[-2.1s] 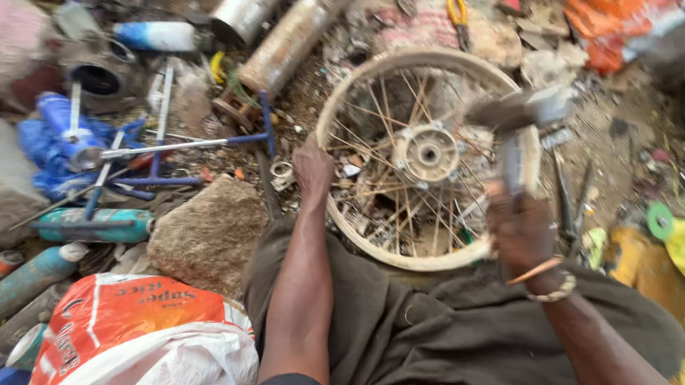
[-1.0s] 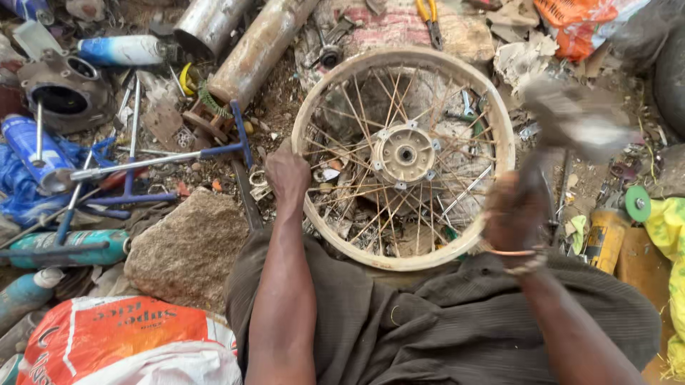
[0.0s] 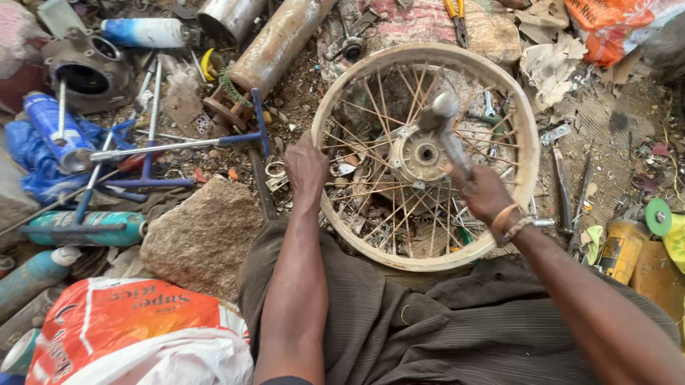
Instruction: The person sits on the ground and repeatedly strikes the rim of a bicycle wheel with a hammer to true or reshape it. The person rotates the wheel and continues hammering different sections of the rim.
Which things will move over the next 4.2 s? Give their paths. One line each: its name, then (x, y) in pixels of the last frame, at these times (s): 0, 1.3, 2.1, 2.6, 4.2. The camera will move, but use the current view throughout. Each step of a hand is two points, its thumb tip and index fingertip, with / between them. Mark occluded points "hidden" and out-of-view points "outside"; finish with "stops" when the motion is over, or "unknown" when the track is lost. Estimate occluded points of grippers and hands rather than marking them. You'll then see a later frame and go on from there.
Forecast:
spoked metal wheel: (425, 157) (418, 157) (418, 166) (417, 165) (296, 57)
steel hammer with metal handle: (452, 141) (598, 163) (544, 214) stops
left hand: (309, 137)/(313, 139) (413, 183)/(389, 131) (391, 175)/(375, 179) (393, 176)/(373, 174) (313, 130)/(225, 69)
right hand: (453, 154)/(461, 183) (576, 193)/(588, 222) (440, 163)/(444, 156) (449, 159)/(453, 154) (367, 36)/outside

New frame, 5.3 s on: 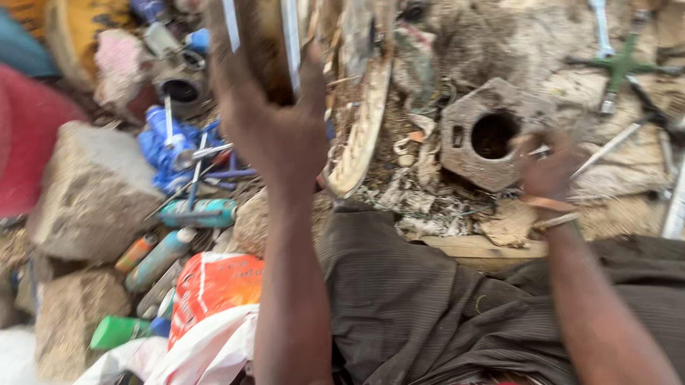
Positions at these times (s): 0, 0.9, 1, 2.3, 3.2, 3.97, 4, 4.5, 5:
spoked metal wheel: (316, 64) (317, 30) (317, 31) (312, 45) (318, 41) (307, 17) (306, 16) (323, 39) (322, 35)
steel hammer with metal handle: (675, 203) (675, 203) (675, 203) (675, 203) (675, 203) (684, 193) (682, 193) (676, 144) (681, 158)
flat steel chisel: hidden hidden hidden (368, 49) (342, 79) (354, 90) (357, 93) (365, 77) (374, 76)
left hand: (309, 51)/(226, 13) (291, 59)/(198, 20) (291, 63)/(199, 24) outside (286, 30)/outside (314, 95)/(328, 80) (316, 90)/(330, 79) (353, 67)/(351, 78) (373, 60)/(371, 81)
right hand: (506, 140)/(511, 134) (341, 197)/(347, 201) (355, 192)/(358, 203) (371, 43)/(408, 19) (332, 88)/(350, 68) (635, 141)/(648, 142) (641, 149)/(659, 143) (652, 112)/(653, 112) (519, 139)/(505, 137)

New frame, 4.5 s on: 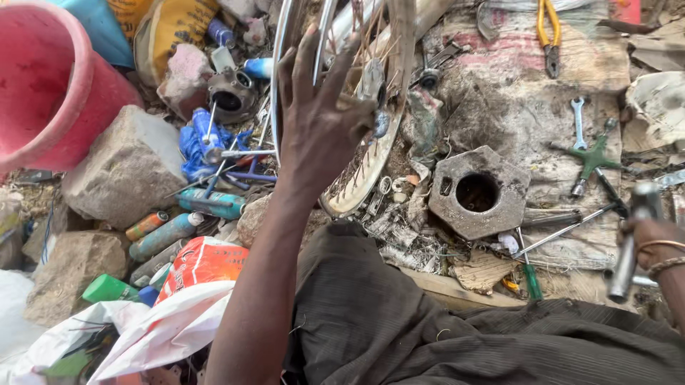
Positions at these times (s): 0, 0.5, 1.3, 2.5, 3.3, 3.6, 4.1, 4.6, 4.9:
spoked metal wheel: (348, 86) (348, 83) (328, 85) (332, 86) (359, 100) (363, 104) (345, 114) (333, 101) (349, 103)
steel hammer with metal handle: (635, 235) (556, 204) (467, 190) (433, 273) (437, 280) stops
flat steel chisel: (369, 118) (383, 118) (346, 96) (342, 120) (354, 164) (358, 176) (394, 239) (422, 174) (414, 125)
left hand: (367, 111)/(363, 118) (383, 109)/(378, 124) (323, 98)/(324, 80) (301, 103)/(282, 76) outside (366, 10)/outside (285, 158)/(263, 132) (304, 62)/(245, 13) (330, 121)/(283, 65)
right hand: (625, 206)/(627, 207) (481, 191)/(474, 188) (442, 202)/(438, 202) (413, 240)/(413, 250) (364, 183)/(366, 161) (368, 196)/(371, 176) (406, 254)/(404, 239) (449, 194)/(439, 184) (451, 133)/(435, 122)

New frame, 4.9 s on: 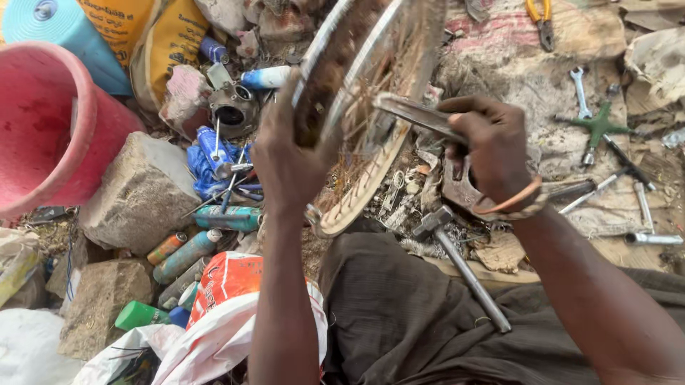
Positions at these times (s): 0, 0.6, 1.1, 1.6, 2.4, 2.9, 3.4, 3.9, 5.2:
spoked metal wheel: (359, 102) (368, 104) (374, 107) (371, 112) (361, 110) (369, 113) (372, 113) (378, 117) (501, 175)
steel hammer with metal handle: (458, 262) (458, 262) (458, 262) (461, 261) (456, 148) (477, 270) (469, 273) stops
flat steel chisel: (423, 115) (407, 91) (393, 89) (400, 91) (389, 100) (407, 111) (406, 112) (625, 164) (653, 165)
round metal hub cover plate: (379, 108) (379, 108) (379, 108) (379, 108) (379, 108) (379, 108) (379, 108) (379, 108) (496, 166)
left hand: (341, 122)/(289, 73) (346, 156)/(290, 110) (374, 101)/(339, 16) (357, 66)/(311, 38) (346, 63)/(326, 45) (344, 69)/(321, 48) (339, 79)/(322, 53) (352, 68)/(329, 46) (472, 161)/(460, 152)
right hand: (460, 118)/(443, 110) (431, 55)/(421, 83) (428, 50)/(409, 60) (438, 249)/(443, 239) (451, 146)/(457, 151) (454, 244)/(456, 248) (416, 126)/(429, 115) (604, 176)/(632, 171) (529, 173)/(542, 167)

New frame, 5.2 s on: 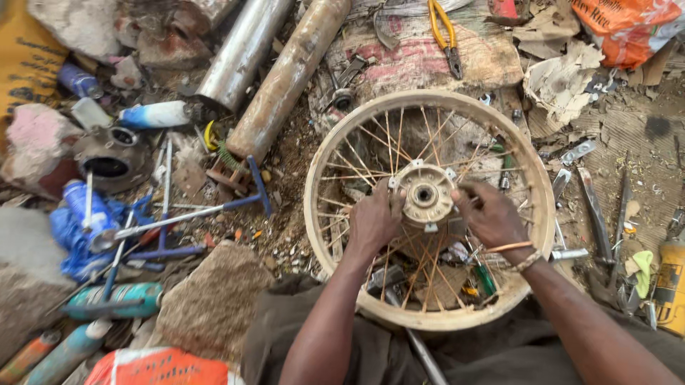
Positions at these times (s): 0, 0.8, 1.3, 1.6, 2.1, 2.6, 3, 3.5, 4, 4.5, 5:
spoked metal wheel: (429, 209) (431, 207) (431, 207) (431, 207) (431, 207) (427, 206) (427, 204) (429, 199) (429, 199) (426, 202) (424, 194)
round metal hub cover plate: (424, 195) (433, 191) (430, 199) (307, 259) outside hidden hidden hidden hidden hidden hidden
left hand: (401, 191)/(388, 180) (405, 190)/(393, 176) (403, 203)/(387, 199) (288, 235)/(278, 234) (4, 33)/(50, 29) (326, 188)/(320, 186) (376, 200)/(376, 195) (400, 210)/(396, 201) (311, 180)/(286, 178) (320, 174)/(304, 182) (308, 168)/(299, 153)
right hand: (455, 199)/(465, 189) (465, 190)/(471, 177) (485, 182)/(493, 168) (476, 212)/(477, 200) (457, 238)/(461, 224) (533, 223)/(537, 212) (492, 219)/(498, 212) (461, 237)/(465, 225) (527, 206)/(560, 191) (519, 211)/(524, 214) (535, 203)/(526, 208)

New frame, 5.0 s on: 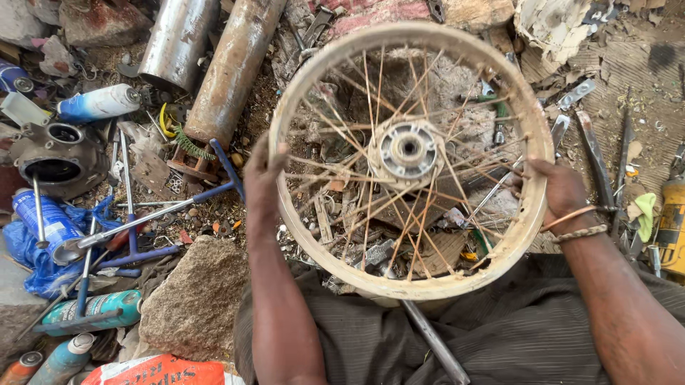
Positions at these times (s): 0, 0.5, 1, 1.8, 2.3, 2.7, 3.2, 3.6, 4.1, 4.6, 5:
spoked metal wheel: (412, 160) (393, 142) (388, 134) (395, 157) (404, 165) (402, 156) stops
steel hammer with metal handle: (412, 308) (412, 308) (418, 310) (562, 233) (578, 255) (515, 185) (540, 168) (560, 154) (469, 209) outside (664, 184)
left hand: (283, 145)/(272, 129) (288, 148)/(249, 133) (287, 165)/(254, 153) (426, 251)/(440, 228) (300, 175)/(282, 166) (295, 183)/(275, 175) (308, 192)/(273, 180) (306, 192)/(274, 179) (306, 192)/(275, 183) (297, 186)/(285, 188) (296, 192)/(278, 190)
right hand: (532, 155)/(522, 162) (456, 281)/(464, 270) (408, 313)/(408, 313) (525, 228)/(524, 231) (520, 262)/(524, 246) (479, 212)/(485, 202) outside (510, 217)/(531, 190) (454, 215)/(462, 206) (645, 190)/(649, 187) (555, 234)/(554, 243)

